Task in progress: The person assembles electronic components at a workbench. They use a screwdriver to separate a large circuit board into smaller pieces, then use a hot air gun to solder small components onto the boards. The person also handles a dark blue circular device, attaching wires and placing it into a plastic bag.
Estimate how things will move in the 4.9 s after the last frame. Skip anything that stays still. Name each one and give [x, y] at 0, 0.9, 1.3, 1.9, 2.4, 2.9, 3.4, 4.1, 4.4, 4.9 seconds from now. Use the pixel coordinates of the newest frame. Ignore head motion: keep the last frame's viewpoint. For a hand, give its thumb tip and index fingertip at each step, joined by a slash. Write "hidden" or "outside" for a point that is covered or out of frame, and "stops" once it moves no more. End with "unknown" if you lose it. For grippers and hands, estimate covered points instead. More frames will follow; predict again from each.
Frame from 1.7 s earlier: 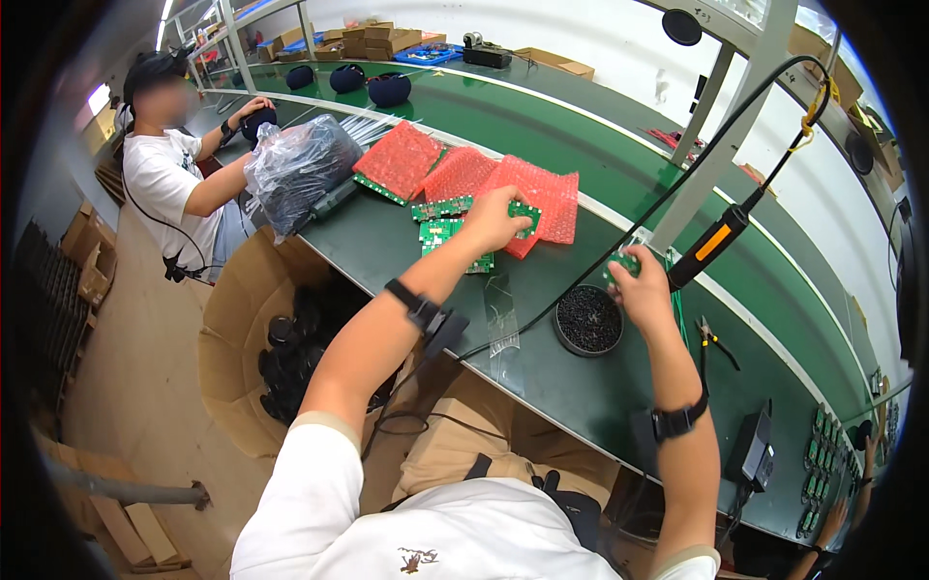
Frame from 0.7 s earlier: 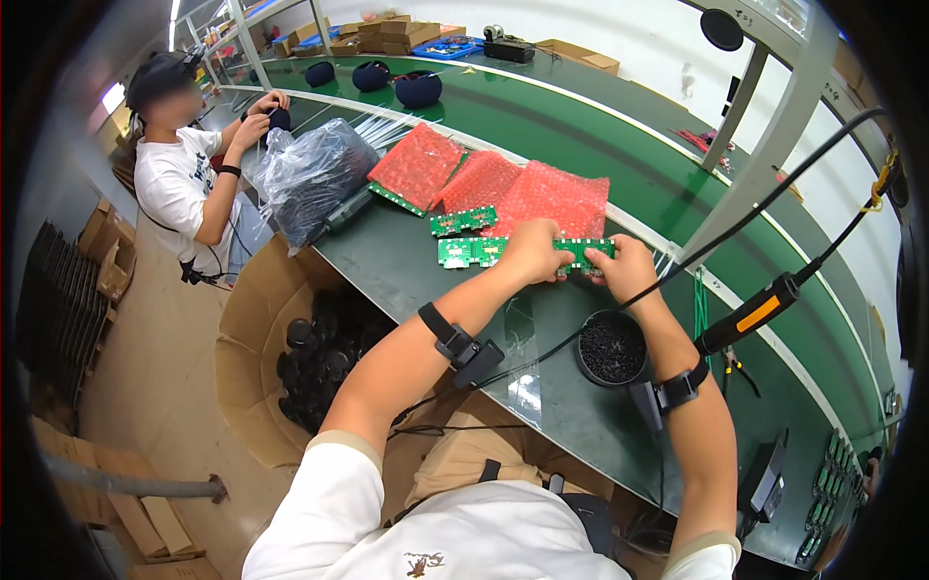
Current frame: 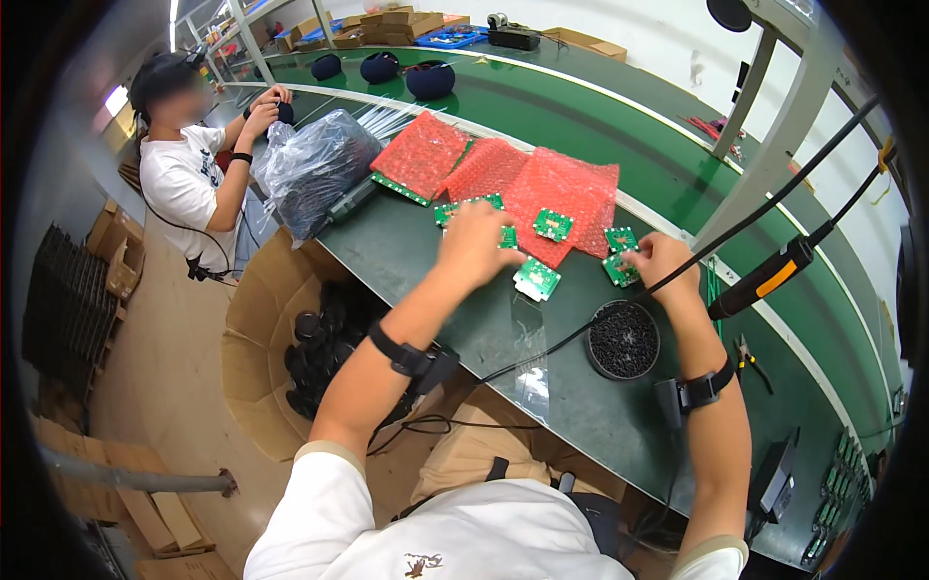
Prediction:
green circuit board strip: [501, 236] [560, 225] [561, 251] stops
green circuit board strip: [467, 209] [467, 209] [467, 209] [525, 213] [551, 212] [605, 221] hidden hidden hidden hidden
left hand: [518, 260]/[508, 230] [545, 219]/[537, 211] [525, 249]/[524, 245] [512, 244]/[500, 194] [532, 220]/[527, 206] [469, 214]/[457, 191] [343, 332]/[342, 331] [415, 300]/[415, 295] [400, 275]/[400, 272] [395, 276]/[395, 272]
right hand: [629, 257]/[645, 251] [550, 232]/[564, 224] [553, 255]/[555, 250] [528, 206]/[534, 197] [551, 216]/[564, 207] [605, 207]/[615, 185] [641, 359]/[652, 360] [543, 431]/[551, 429] [549, 432]/[555, 431] [551, 443]/[560, 441]

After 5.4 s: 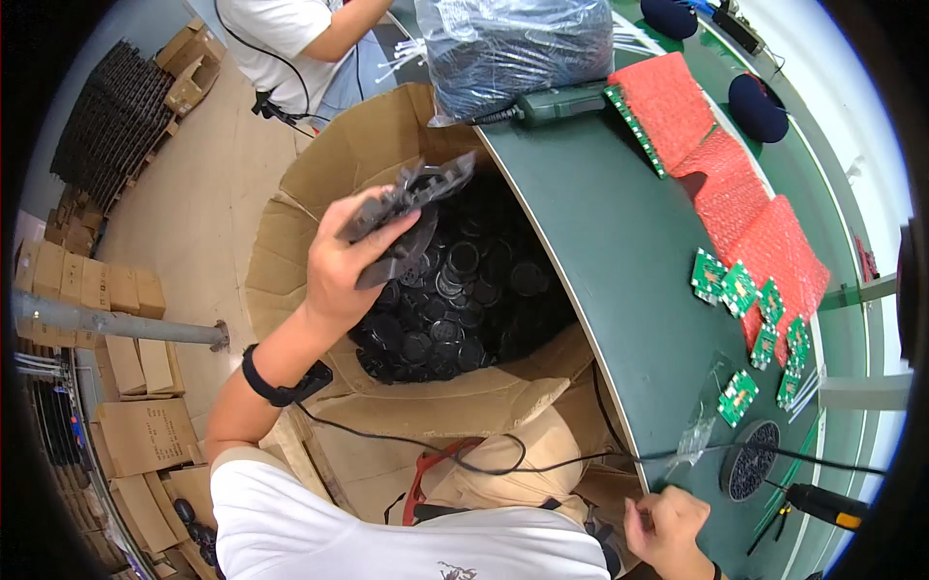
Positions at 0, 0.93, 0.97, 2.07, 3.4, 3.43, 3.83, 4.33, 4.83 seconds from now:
yellow and black cutting pliers: [777, 519] [777, 519] [777, 519] [777, 519] [777, 519] [777, 519] [783, 510] outside outside
navy round speaker shell: [758, 107] [758, 107] [758, 107] [758, 107] [816, 199] [814, 196] [832, 193] outside outside
white zip tie tail: hidden hidden hidden hidden [850, 213] [850, 213] [853, 372] outside outside
black round plastic base: [395, 239] [645, 219] stops
small bunch of black plastic bases: [421, 191] [627, 156] stops
stack of black plastic bases: hidden hidden hidden [474, 301] [663, 133] stops
left hand: [406, 249]/[423, 215] [519, 330]/[509, 295] [525, 333]/[513, 297] [468, 309]/[471, 287] [799, 204]/[810, 176] [807, 213]/[820, 185] [821, 214]/[849, 174] outside outside
right hand: [630, 502]/[645, 511] [643, 504]/[650, 514] [642, 504]/[650, 514] [629, 499]/[643, 506] [764, 519]/[785, 514] [774, 512]/[798, 506] [772, 516]/[788, 510] outside outside

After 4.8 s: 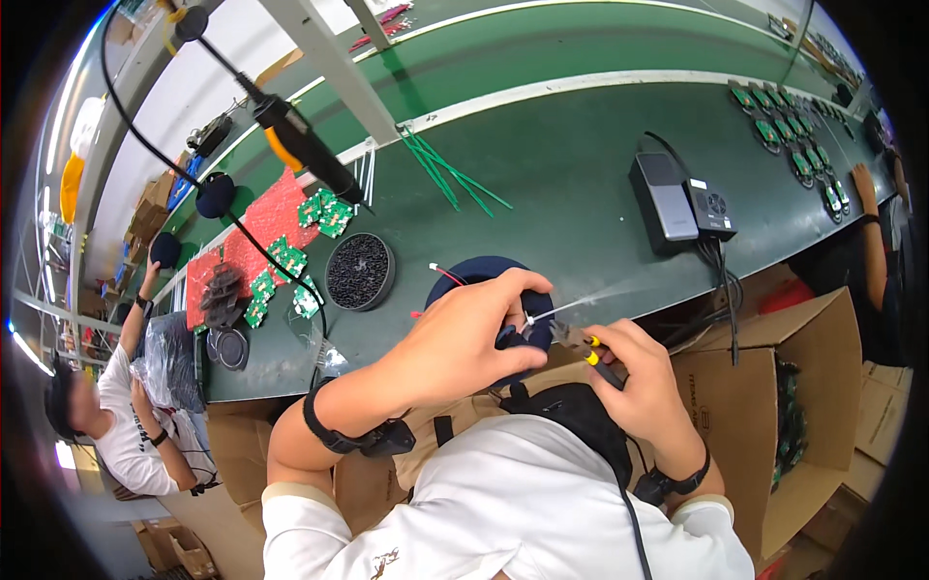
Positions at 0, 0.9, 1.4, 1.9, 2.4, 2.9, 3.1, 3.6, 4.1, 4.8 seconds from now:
yellow and black cutting pliers: [592, 354] [575, 346] [604, 294] [619, 299] [572, 342] [574, 342] [574, 341] [591, 350] [553, 209] [508, 49]
navy round speaker shell: [486, 312] [485, 309] [480, 307] [475, 302] [470, 301] [467, 301] [460, 301] [428, 306] [433, 195] [484, 34]
white zip tie tail: [569, 306] [599, 292] [594, 283] [604, 287] [616, 305] [621, 313] [623, 315] [594, 220] [412, 255] [404, 182]
left hand: [533, 362]/[540, 304] [532, 355]/[540, 311] [532, 331]/[526, 316] [536, 351]/[539, 317] [535, 359]/[548, 307] [536, 359]/[548, 310] [536, 357]/[548, 311] [521, 299]/[517, 295] [386, 314]/[387, 316] [391, 221]/[398, 227]
right hand: [598, 371]/[590, 333] [576, 358]/[574, 327] [545, 318]/[570, 289] [578, 313]/[596, 294] [565, 353]/[570, 325] [565, 355]/[568, 323] [563, 352]/[562, 322] [577, 355]/[574, 320] [552, 252]/[564, 203] [512, 64]/[525, 48]

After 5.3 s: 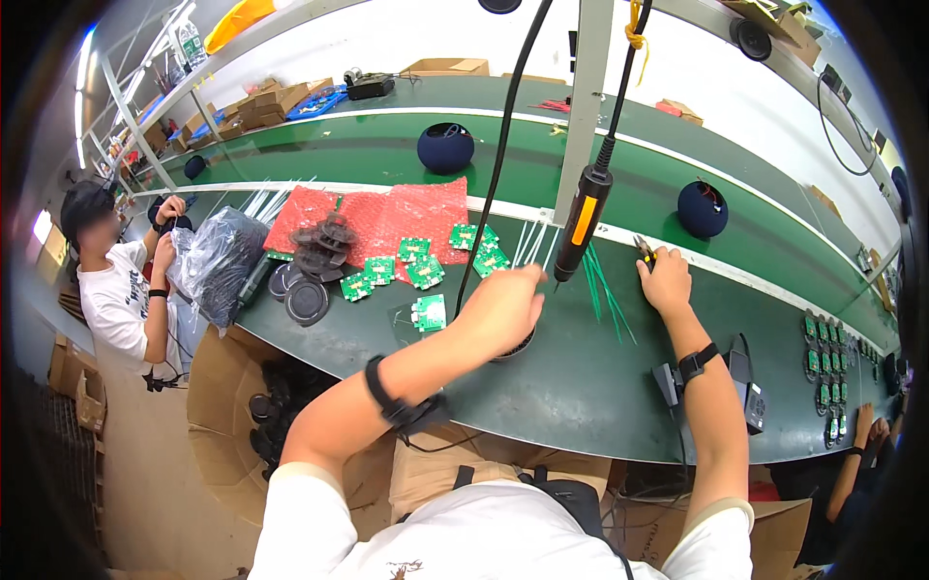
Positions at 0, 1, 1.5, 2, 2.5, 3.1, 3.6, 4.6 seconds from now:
navy round speaker shell: [446, 148] [468, 148] [453, 165] stops
black round plastic base: [306, 300] [306, 300] [306, 300] [305, 298] [389, 371] [579, 404] [560, 397] [553, 396]
green circuit board with port: [379, 270] [379, 270] [379, 270] [379, 270] [379, 270] [379, 270] [429, 369] [593, 401]
left hand: [536, 293]/[539, 274] [461, 151]/[456, 132] [403, 308]/[391, 289] [338, 301]/[298, 276] [357, 336]/[409, 345] [370, 289]/[348, 269] [443, 395]/[423, 338] [555, 440]/[557, 380]
right hand: [642, 265]/[660, 258] [647, 271]/[659, 261] [649, 260]/[663, 252] [656, 288]/[667, 265] [484, 392]/[484, 363] [599, 397]/[607, 378] [580, 423]/[584, 421] [605, 394]/[606, 376]

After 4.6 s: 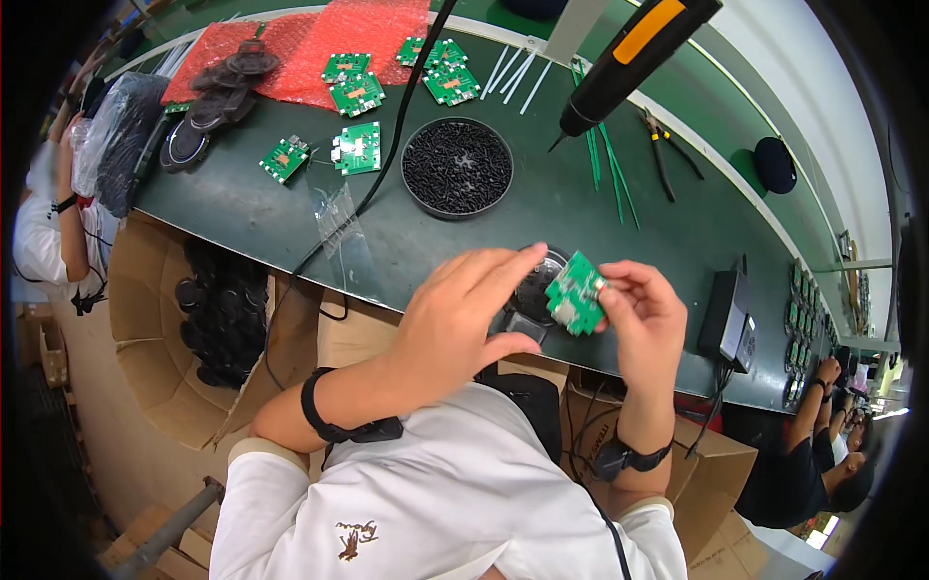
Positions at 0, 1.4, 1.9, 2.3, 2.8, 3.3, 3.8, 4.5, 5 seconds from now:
black round plastic base: [537, 287] [541, 300] [544, 313] [546, 316] [544, 317] [547, 320] [547, 315] [548, 317] [536, 289]
green circuit board with port: [578, 293] hidden hidden hidden hidden hidden hidden hidden [534, 289]
left hand: [530, 345]/[543, 262] [532, 319]/[532, 282] [536, 324]/[535, 292] [534, 325]/[540, 292] [529, 325]/[539, 293] [527, 322]/[542, 294] [542, 332]/[547, 292] [542, 333]/[543, 298] [508, 323]/[533, 295]
right hand: [600, 289]/[603, 264] [551, 311]/[558, 281] [550, 316]/[552, 289] [550, 318]/[555, 293] [547, 323]/[558, 300] [547, 326]/[564, 302] [552, 320]/[565, 299] [554, 326]/[566, 304] [553, 320]/[545, 304]

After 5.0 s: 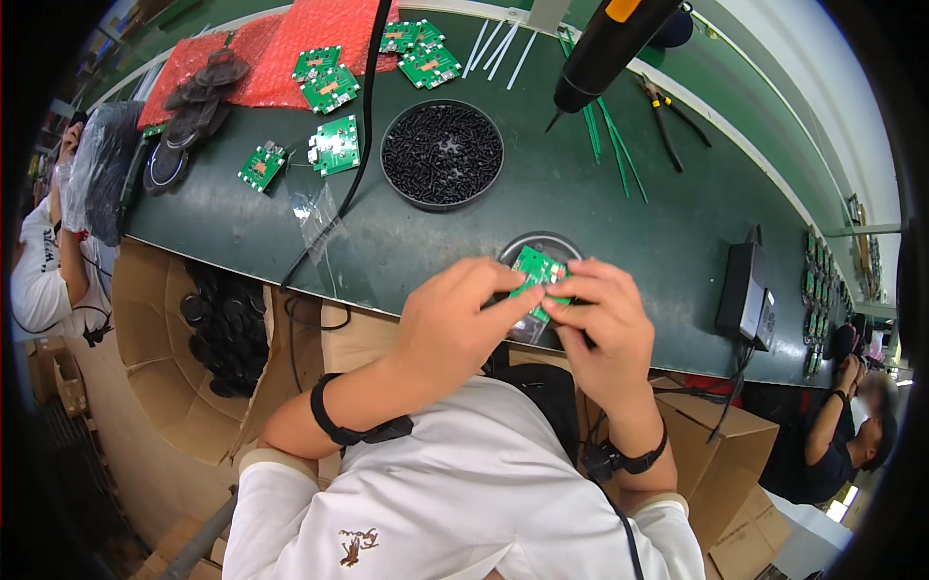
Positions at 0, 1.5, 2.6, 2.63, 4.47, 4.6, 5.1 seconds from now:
black and orange electric screwdriver: [613, 41] [636, 9] [776, 236] [775, 236] [707, 214] [705, 223] [694, 236]
left hand: [513, 317]/[538, 286] [463, 159]/[462, 145] [528, 275]/[542, 255] [528, 275]/[542, 255] [541, 290]/[547, 247] stops
right hand: [561, 311]/[551, 295] [580, 57]/[611, 12] [692, 174]/[686, 135] [693, 174]/[687, 137] [611, 172]/[637, 149] [612, 177]/[641, 165] [555, 213]/[604, 167]

